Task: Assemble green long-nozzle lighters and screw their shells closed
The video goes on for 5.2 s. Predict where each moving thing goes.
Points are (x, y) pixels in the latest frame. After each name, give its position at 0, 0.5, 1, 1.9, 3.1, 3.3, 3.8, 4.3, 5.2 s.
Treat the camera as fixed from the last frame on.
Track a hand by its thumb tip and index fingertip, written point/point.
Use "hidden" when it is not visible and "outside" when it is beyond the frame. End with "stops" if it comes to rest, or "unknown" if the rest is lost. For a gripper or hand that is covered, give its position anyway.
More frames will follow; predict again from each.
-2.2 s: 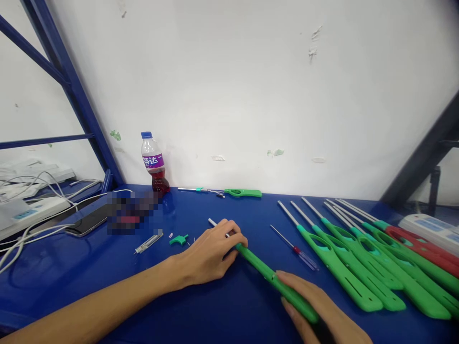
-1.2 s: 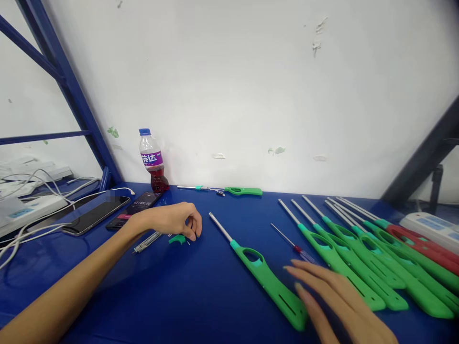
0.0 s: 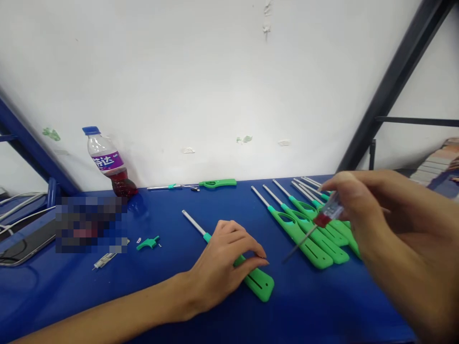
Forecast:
small screwdriver with red and clear handle: (321, 221) (278, 222) (275, 225) (276, 225) (279, 251) (281, 250) (279, 251) (284, 256) (282, 255)
tiny screw: (268, 264) (260, 256) (259, 252) (260, 252) (270, 279) (270, 278) (270, 282) hidden hidden
left hand: (266, 259)/(263, 261) (261, 254)/(261, 257) (260, 253)/(260, 255) (256, 252)/(260, 255) (268, 279)/(275, 277) (266, 278)/(274, 282) (264, 280)/(273, 284) (253, 308)/(292, 286) (270, 278)/(271, 287)
right hand: (337, 183)/(324, 187) (281, 201)/(279, 208) (279, 203)/(275, 208) (286, 206)/(268, 198) (272, 235)/(272, 243) (273, 234)/(275, 241) (277, 233)/(267, 234) (276, 238)/(277, 243) (262, 221)/(326, 254)

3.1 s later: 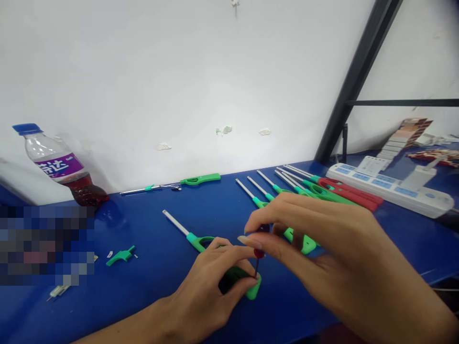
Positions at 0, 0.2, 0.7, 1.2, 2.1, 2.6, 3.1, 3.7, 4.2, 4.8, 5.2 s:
small screwdriver with red and clear handle: (259, 252) (261, 250) (260, 251) (265, 256) (263, 256) (255, 260) (262, 261) (255, 263) (264, 255) (255, 258) (258, 261)
left hand: (254, 277)/(260, 275) (253, 276)/(260, 281) (250, 278)/(259, 282) (241, 311)/(278, 282) (257, 276)/(257, 285) (251, 273)/(258, 287) (253, 273)/(254, 281) (251, 276)/(257, 284) (250, 274)/(257, 286) (250, 276)/(258, 290) (251, 277)/(260, 292)
right hand: (251, 234)/(252, 243) (253, 233)/(255, 241) (257, 231)/(247, 234) (256, 237)/(258, 241) (240, 219)/(309, 248) (245, 239)/(247, 247) (234, 243)/(285, 247) (255, 240)/(248, 259) (246, 251)/(266, 241) (254, 244)/(253, 245) (252, 246)/(264, 245)

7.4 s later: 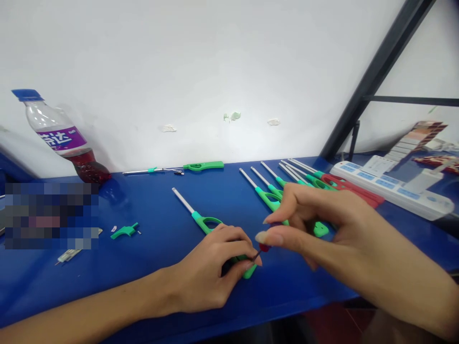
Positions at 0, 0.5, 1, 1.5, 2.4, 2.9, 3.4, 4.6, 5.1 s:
assembled green long-nozzle lighter: (215, 231) (215, 231) (215, 231) (215, 232) (215, 231) (215, 232) (213, 233) (256, 205) (256, 205)
small screwdriver with red and clear handle: (265, 245) (265, 242) (270, 244) (270, 244) (269, 243) (262, 246) (270, 239) (288, 208) (280, 212)
left hand: (251, 261)/(260, 270) (252, 260)/(261, 268) (251, 261)/(261, 267) (252, 261)/(261, 269) (252, 262)/(261, 269) (250, 264)/(258, 273) (249, 258)/(248, 256) (253, 281)/(260, 244) (221, 211)/(228, 214)
right hand: (257, 228)/(279, 240) (255, 231)/(277, 235) (259, 237)/(285, 245) (254, 237)/(286, 246) (256, 238)/(276, 251) (242, 254)/(250, 261) (256, 240)/(260, 258) (271, 199)/(284, 215) (266, 208)/(259, 218)

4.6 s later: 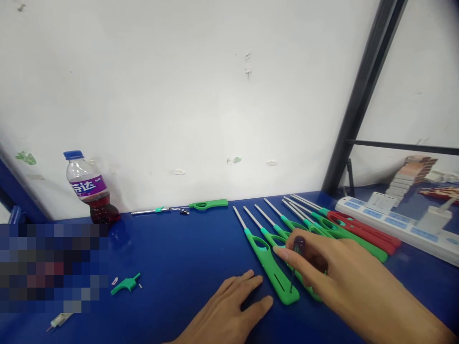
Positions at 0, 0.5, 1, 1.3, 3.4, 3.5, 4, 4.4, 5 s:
small screwdriver with red and clear handle: (296, 258) (288, 263) (239, 282) (258, 275) hidden hidden hidden hidden hidden
green lighter shell cover half: (209, 204) (209, 204) (209, 204) (206, 227) (199, 251) stops
green lighter shell base half: (209, 205) (209, 205) (209, 207) (206, 230) (204, 269) (204, 271) (202, 283) (200, 288) (204, 286)
metal nozzle with teal collar and wires: (160, 210) (160, 210) (160, 210) (160, 210) hidden hidden (165, 215) (157, 232) (155, 235)
left hand: outside/(273, 302) (228, 259)/(235, 262) (210, 212)/(209, 203) (201, 237)/(201, 227) unknown
right hand: (277, 248)/(294, 265) (273, 259)/(267, 270) (236, 303)/(232, 293) (269, 288)/(256, 284) (236, 284)/(224, 283) (238, 283)/(225, 283) (230, 292)/(227, 291) (225, 283)/(223, 279) (237, 287)/(226, 291)

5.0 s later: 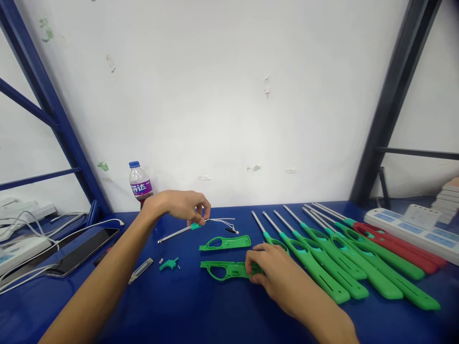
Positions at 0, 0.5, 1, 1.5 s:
green lighter shell base half: (230, 270) (232, 293) (234, 321) (237, 321)
metal nozzle with teal collar and wires: (196, 225) (198, 272) (186, 308) (186, 315)
left hand: (208, 225)/(205, 223) (200, 274)/(206, 274) (197, 306)/(202, 310) (198, 311)/(205, 307)
right hand: (258, 277)/(249, 278) (261, 309)/(243, 304) (270, 327)/(259, 333) (272, 327)/(260, 333)

